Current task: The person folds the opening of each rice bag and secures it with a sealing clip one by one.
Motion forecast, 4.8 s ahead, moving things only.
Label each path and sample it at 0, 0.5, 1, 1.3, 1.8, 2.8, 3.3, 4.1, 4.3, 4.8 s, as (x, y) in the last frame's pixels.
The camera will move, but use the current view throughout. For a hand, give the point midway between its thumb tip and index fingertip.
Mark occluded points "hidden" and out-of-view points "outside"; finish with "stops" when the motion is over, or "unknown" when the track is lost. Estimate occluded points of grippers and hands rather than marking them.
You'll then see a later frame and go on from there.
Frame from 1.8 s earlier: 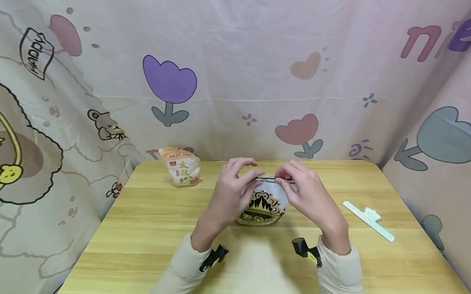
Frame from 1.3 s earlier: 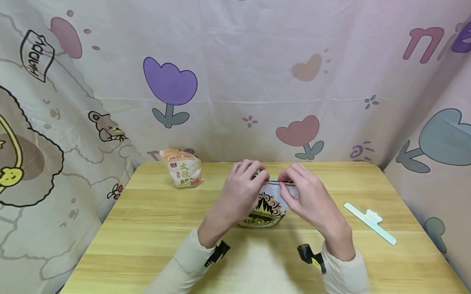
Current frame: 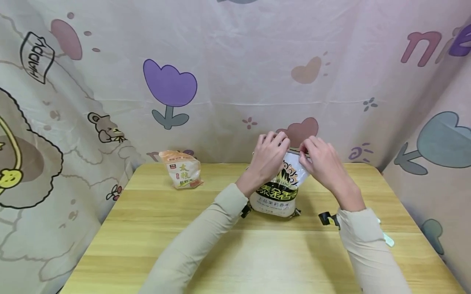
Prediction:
large white and black rice bag with metal clip: (277, 185) (296, 169) (310, 164) stops
left hand: (280, 150) (295, 138) (310, 134) (314, 134) (313, 136) (249, 160) (208, 164) (163, 160) (158, 159) (155, 152)
right hand: (300, 152) (316, 137) (329, 134) (330, 136) (332, 138) (298, 159) (266, 161) (220, 168) (204, 166) (180, 157)

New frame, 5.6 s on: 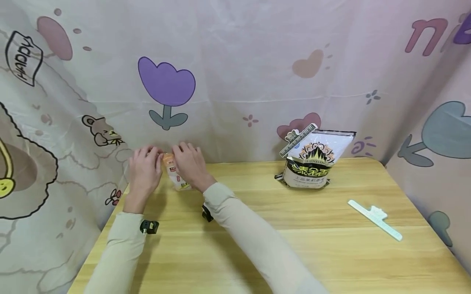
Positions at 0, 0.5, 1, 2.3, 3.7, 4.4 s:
small orange and white bag: (174, 171) (173, 176) (187, 183) (249, 199) (257, 199) (257, 201)
left hand: (154, 154) (160, 159) (175, 168) (237, 180) (239, 179) (251, 184)
right hand: (167, 154) (173, 158) (188, 167) (252, 182) (258, 183) (258, 186)

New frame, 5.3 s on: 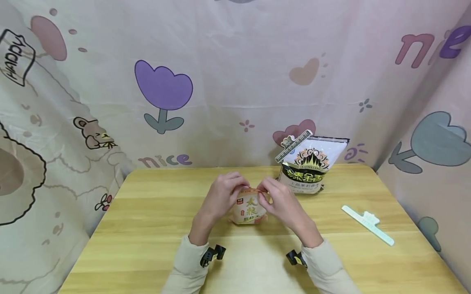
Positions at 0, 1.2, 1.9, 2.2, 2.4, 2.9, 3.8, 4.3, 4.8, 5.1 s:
right hand: (256, 196) (261, 199) (265, 203) (261, 199) (256, 194) (247, 193) (249, 192) (250, 194) (255, 198) (260, 201)

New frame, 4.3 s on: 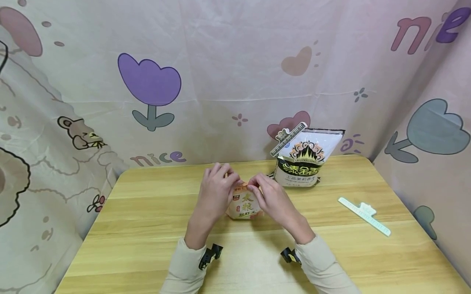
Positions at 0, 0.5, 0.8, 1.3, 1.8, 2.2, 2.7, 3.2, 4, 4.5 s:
right hand: (244, 190) (250, 194) (255, 197) (257, 200) (242, 187) (244, 188) (244, 189) (250, 194) (258, 200) (259, 200)

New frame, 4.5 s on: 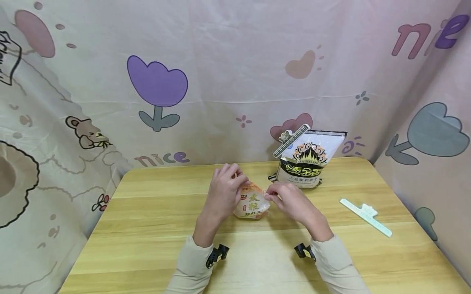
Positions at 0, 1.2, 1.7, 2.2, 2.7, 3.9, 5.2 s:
right hand: (263, 200) (281, 197) (304, 193) (326, 186) (345, 189) (363, 207) (361, 203)

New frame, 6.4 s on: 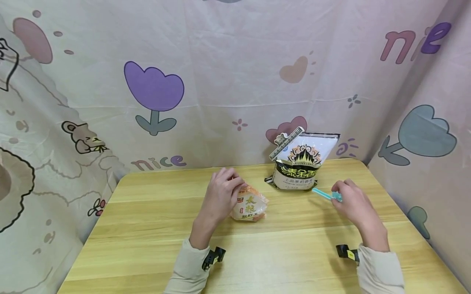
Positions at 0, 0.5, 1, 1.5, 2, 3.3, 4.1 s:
mint green sealing clip: (332, 197) (328, 192) (318, 188) (308, 186) (297, 184) (275, 189) (262, 191)
right hand: (331, 198) (326, 193) (316, 189) (305, 186) (297, 184) (274, 186) (264, 188)

